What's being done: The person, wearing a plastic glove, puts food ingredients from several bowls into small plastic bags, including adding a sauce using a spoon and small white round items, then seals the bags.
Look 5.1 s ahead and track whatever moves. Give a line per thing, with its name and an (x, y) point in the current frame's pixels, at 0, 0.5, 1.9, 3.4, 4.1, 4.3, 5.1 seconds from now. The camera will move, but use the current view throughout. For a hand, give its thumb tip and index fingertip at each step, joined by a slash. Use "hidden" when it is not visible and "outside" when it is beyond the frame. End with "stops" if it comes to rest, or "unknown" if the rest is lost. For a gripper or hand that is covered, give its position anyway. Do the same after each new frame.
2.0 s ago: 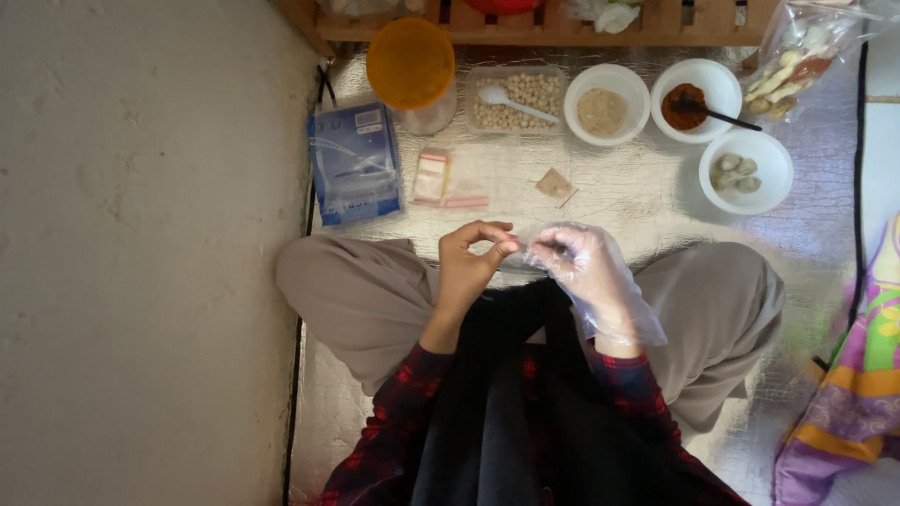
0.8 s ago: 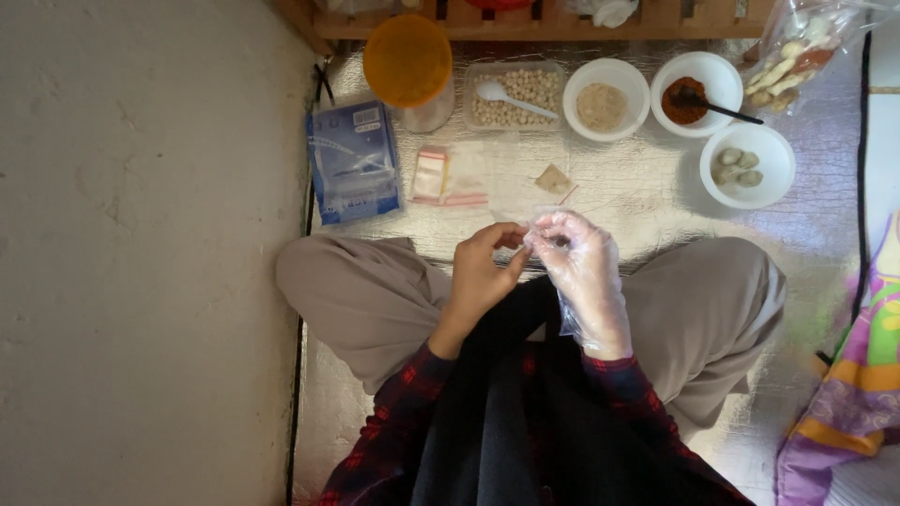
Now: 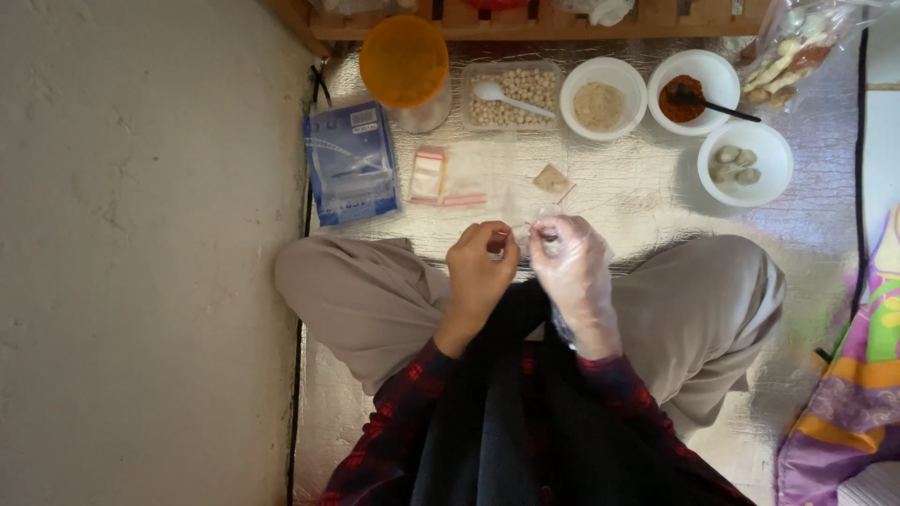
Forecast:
small clear zip bag for chili powder: (520, 233) (518, 223) (524, 248) (505, 228) (507, 230) (519, 226) (570, 202)
white bowl of red chili powder: (693, 93) (693, 93) (693, 93) (677, 131) (634, 168) stops
black plastic spoon: (712, 105) (712, 105) (712, 105) (687, 153) (635, 190) stops
left hand: (508, 239)/(508, 232) (519, 245)/(522, 238) (539, 271)/(536, 225) (523, 237)/(513, 214) (526, 242)/(517, 217) (538, 238)/(530, 212) (590, 204)/(579, 187)
right hand: (535, 232)/(536, 227) (520, 226)/(525, 224) (529, 233)/(531, 231) (642, 175)/(638, 179) (660, 197)/(653, 212) (673, 187)/(674, 195) (650, 193)/(648, 200)

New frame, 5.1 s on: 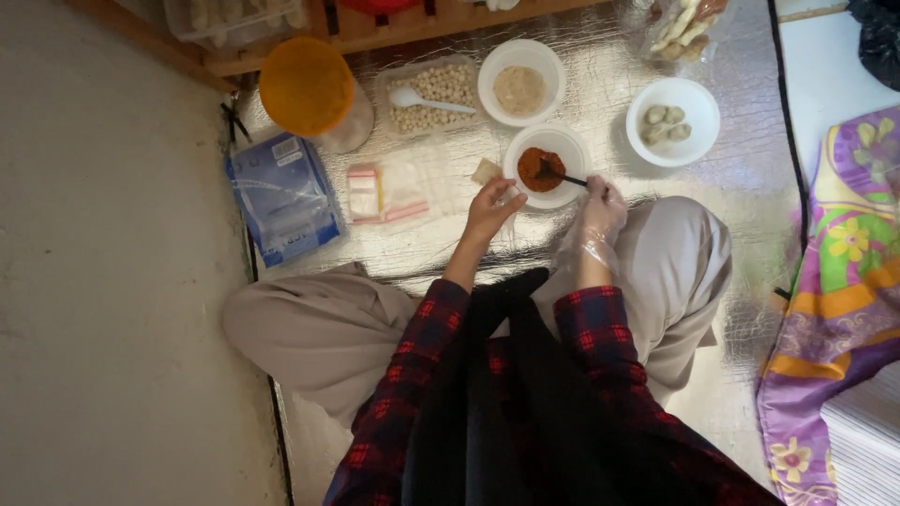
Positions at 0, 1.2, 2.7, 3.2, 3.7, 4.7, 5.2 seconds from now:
small clear zip bag for chili powder: (508, 197) (493, 201) (490, 202) (487, 190) (501, 182) (518, 178) (495, 175)
black plastic spoon: (567, 179) (559, 177) (554, 182) (558, 176) (557, 177) (541, 173) (579, 159)
left hand: (527, 197)/(514, 180) (512, 198)/(497, 189) (508, 202)/(492, 192) (504, 202)/(488, 172) (518, 193)/(501, 164) (541, 184)/(521, 157) (517, 176)/(495, 154)
right hand: (584, 173)/(584, 179) (601, 182)/(590, 184) (596, 179)/(583, 182) (603, 172)/(589, 177) (608, 168)/(593, 173) (548, 172)/(556, 172) (611, 165)/(615, 166)

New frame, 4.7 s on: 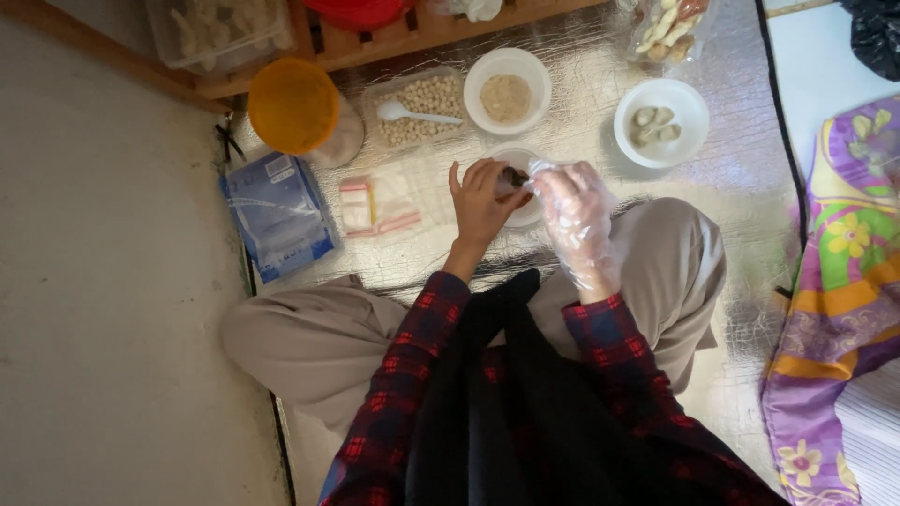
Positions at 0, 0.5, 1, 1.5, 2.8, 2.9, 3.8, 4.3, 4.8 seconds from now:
small clear zip bag for chili powder: (506, 183) (483, 181) (466, 193) (464, 195) (502, 183) (501, 181) (472, 190) (485, 189) (501, 187)
black plastic spoon: (523, 179) (561, 163) (545, 182) (550, 180) (514, 183) (512, 180) (551, 188) (553, 184) (545, 186)
left hand: (529, 188)/(508, 162) (505, 181)/(482, 160) (489, 193)/(463, 174) (486, 194)/(461, 175) (521, 188)/(501, 164) (522, 185)/(501, 162) (498, 192)/(470, 174) (503, 194)/(483, 176) (513, 197)/(496, 172)
right hand: (529, 178)/(537, 177) (593, 168)/(597, 169) (569, 171)/(565, 177) (591, 172)/(580, 177) (515, 194)/(529, 187) (516, 195)/(531, 189) (578, 180)/(572, 189) (600, 175)/(589, 181) (586, 177)/(580, 181)

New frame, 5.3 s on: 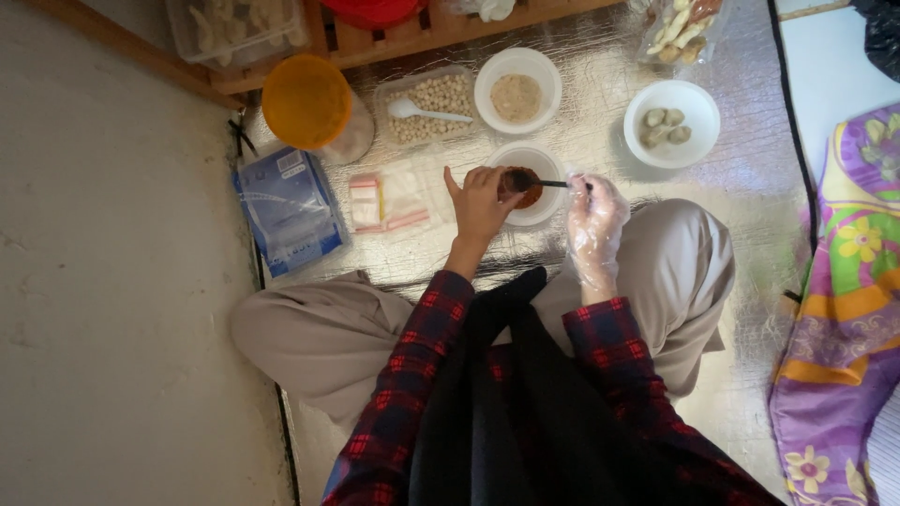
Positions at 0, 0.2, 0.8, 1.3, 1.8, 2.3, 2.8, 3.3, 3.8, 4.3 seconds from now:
small clear zip bag for chili powder: (508, 186) (506, 185) (505, 185) (489, 187) (473, 182) (461, 184) (467, 189) (465, 184) (454, 170) (431, 185)
white bowl of red chili powder: (525, 183) (525, 183) (525, 183) (525, 183) (525, 183) (525, 183) (566, 161) (595, 92) (584, 69) (584, 69)
black plastic spoon: (544, 183) (541, 183) (533, 186) (545, 185) (549, 184) (547, 186) (587, 174) (611, 109) (605, 83) (605, 83)
left hand: (521, 195)/(503, 170) (520, 195)/(502, 170) (517, 193)/(499, 169) (506, 189)/(484, 169) (462, 191)/(476, 157) (443, 177)/(463, 151) (443, 183)/(470, 158) (449, 184)/(471, 159) (424, 158)/(458, 136) (406, 186)/(454, 164)
right hand: (568, 177)/(572, 181) (568, 180)/(571, 180) (562, 188)/(562, 185) (569, 179)/(568, 185) (570, 179)/(587, 175) (560, 214)/(586, 206) (571, 187)/(574, 194) (599, 114)/(599, 131) (566, 151)/(576, 127) (429, 190)/(439, 175)

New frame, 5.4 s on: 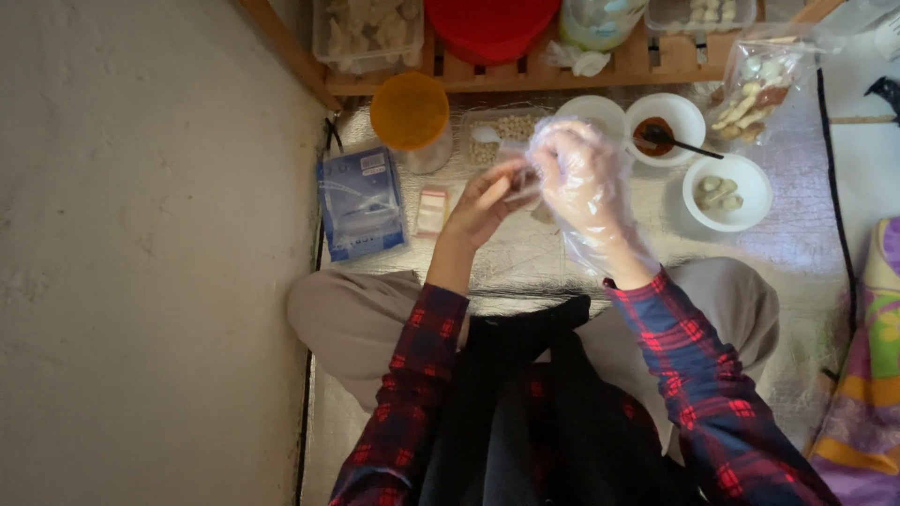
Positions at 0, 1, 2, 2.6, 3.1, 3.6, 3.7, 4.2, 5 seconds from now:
small clear zip bag for chili powder: (520, 177) (519, 170) (522, 173) (525, 179) (538, 195) (539, 201) (541, 202) (585, 196) (552, 227)
left hand: (509, 178)/(524, 160) (512, 182)/(507, 176) (511, 188)/(505, 177) (524, 189)/(506, 165) (534, 190)/(535, 185) (533, 196)/(532, 194) (533, 198)/(533, 196) (469, 206)/(467, 195) (427, 218)/(422, 202)
right hand: (532, 152)/(541, 159) (548, 160)/(545, 166) (541, 172)/(545, 172) (544, 171)/(547, 171) (546, 187)/(548, 187) (559, 189)/(557, 197) (559, 195)/(561, 199) (585, 192)/(594, 194) (524, 223)/(523, 212)

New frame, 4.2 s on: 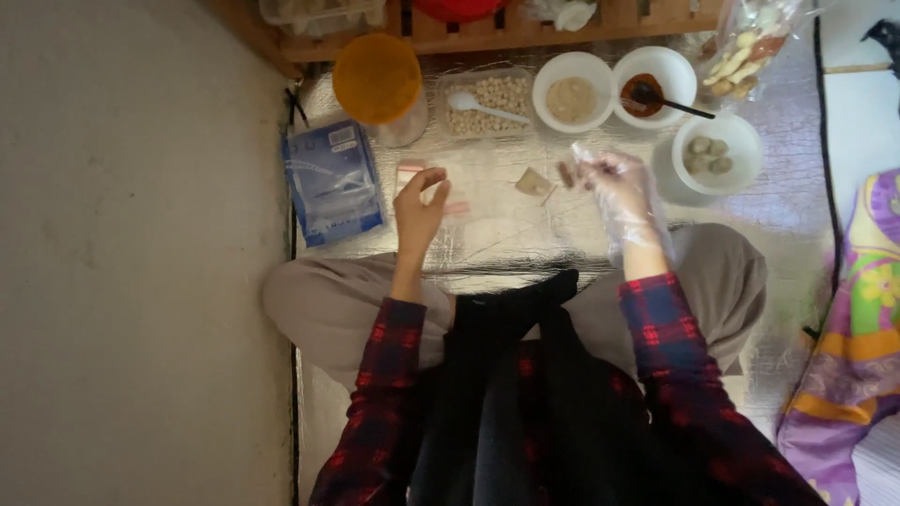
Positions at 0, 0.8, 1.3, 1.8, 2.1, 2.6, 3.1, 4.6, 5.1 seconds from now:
small clear zip bag for chili powder: (571, 170) (536, 201) (536, 191) (536, 191) (536, 191) (536, 191) hidden hidden hidden
bundle of small zip bags: (409, 176) (409, 176) (409, 198) (426, 192) (441, 202) (444, 215) (450, 217) (459, 211) (413, 169)
left hand: (448, 184)/(444, 172) (405, 195)/(399, 178) (423, 193)/(413, 175) (421, 179)/(411, 179) (443, 196)/(428, 177) (457, 212)/(436, 190) (451, 216)/(435, 194) (449, 214)/(430, 197) (456, 182)/(427, 191)
right hand: (570, 165)/(579, 166) (507, 197)/(505, 185) (465, 220)/(463, 213) (451, 211)/(458, 199) (477, 198)/(476, 194) (468, 223)/(462, 222) (464, 217)/(477, 223) (490, 200)/(501, 173) (517, 202)/(541, 145)

